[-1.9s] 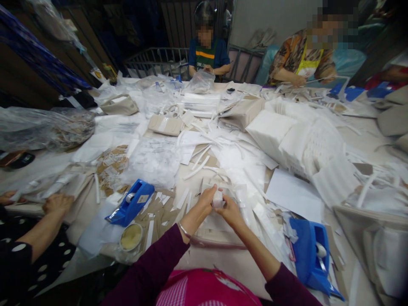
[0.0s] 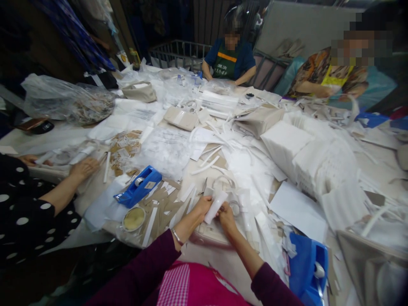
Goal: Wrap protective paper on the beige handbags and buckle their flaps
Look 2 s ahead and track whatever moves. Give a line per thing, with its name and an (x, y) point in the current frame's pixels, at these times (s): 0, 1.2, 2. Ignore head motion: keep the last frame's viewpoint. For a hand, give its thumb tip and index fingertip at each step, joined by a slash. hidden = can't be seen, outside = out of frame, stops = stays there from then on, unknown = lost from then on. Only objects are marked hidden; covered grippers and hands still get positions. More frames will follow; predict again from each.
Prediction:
left hand: (220, 199)/(221, 200) (216, 200)/(219, 201) (213, 202)/(216, 206)
right hand: (217, 210)/(215, 205) (220, 202)/(220, 206) (217, 201)/(218, 201)

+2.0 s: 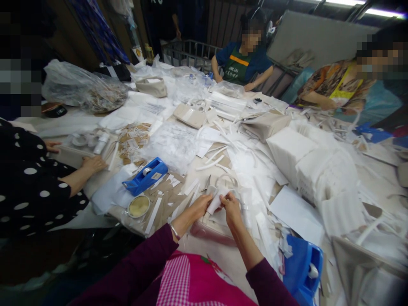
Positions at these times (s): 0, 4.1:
beige handbag: (220, 217) (213, 207)
right hand: (221, 196)/(221, 196) (334, 267)/(335, 255)

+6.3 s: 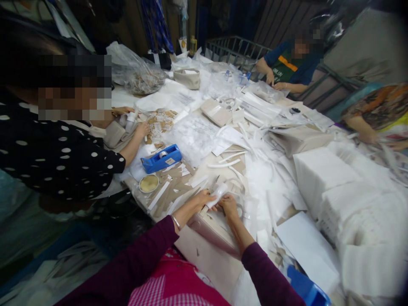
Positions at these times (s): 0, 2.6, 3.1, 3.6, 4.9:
beige handbag: (222, 219) (226, 229) (226, 228) (226, 227) (242, 229)
white protective paper wrap: (215, 196) (213, 196) (213, 196) (212, 198) (230, 197)
right hand: (219, 201)/(225, 199) (216, 195)/(216, 196) (217, 200)/(215, 201) (220, 198)/(213, 193) outside

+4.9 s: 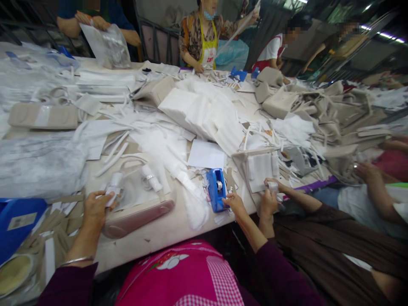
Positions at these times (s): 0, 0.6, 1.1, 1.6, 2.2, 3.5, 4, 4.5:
beige handbag: (138, 197) (133, 202) (124, 205) (122, 210) (126, 206) (121, 202) (140, 199) (133, 201)
white protective paper wrap: (115, 186) (113, 191) (120, 190) (121, 189) (126, 190) (122, 193) stops
piece of clear tape: (224, 196) (224, 210) (134, 193) (106, 195) (114, 192) hidden hidden hidden
left hand: (117, 193)/(106, 193) (112, 194)/(102, 195) (107, 199)/(99, 197) (106, 197)/(104, 192) (110, 197)/(109, 194) (94, 200)/(100, 198) unknown
right hand: (223, 198)/(228, 197) (221, 217)/(225, 222) (133, 207)/(141, 211) (109, 194)/(112, 196) (123, 196)/(121, 192) (120, 192)/(120, 190) (163, 183)/(162, 188) (163, 177)/(163, 180)

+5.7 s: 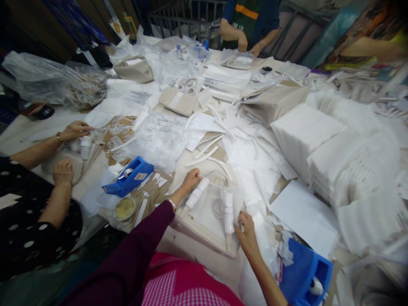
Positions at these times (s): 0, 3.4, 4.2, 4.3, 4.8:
beige handbag: (210, 211) (202, 214) (203, 216) (201, 219) (195, 218)
left hand: (201, 178)/(197, 178) (183, 206)/(175, 192) (185, 194)/(182, 196) (183, 194)/(180, 195) (166, 217)/(170, 215)
right hand: (236, 226)/(238, 225) (236, 222)/(231, 209) (212, 189)/(207, 173) (194, 188)/(183, 178) (184, 191)/(182, 192)

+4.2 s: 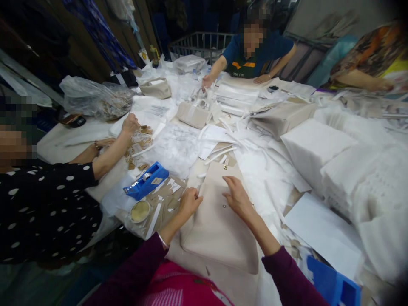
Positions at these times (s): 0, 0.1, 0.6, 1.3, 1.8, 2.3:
beige handbag: (220, 219) (218, 222) (212, 222) (209, 225) (210, 224) (212, 224)
left hand: (200, 198)/(197, 200) (199, 198)/(196, 198) (181, 220)/(184, 218) (193, 221)/(193, 219) (189, 219)/(190, 214) (188, 233)/(190, 229)
right hand: (227, 194)/(223, 178) (209, 193)/(199, 182) (199, 194)/(198, 195) (202, 189)/(203, 191) stops

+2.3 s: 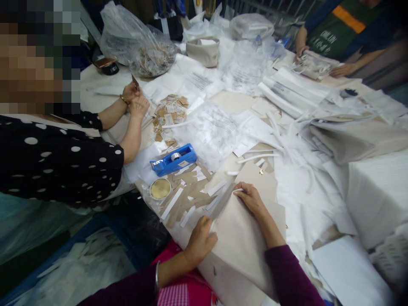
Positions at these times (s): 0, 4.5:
beige handbag: (245, 238) (250, 224)
left hand: (213, 235)/(216, 231) (238, 188)/(235, 186)
right hand: (235, 192)/(236, 194) (282, 211)/(281, 212)

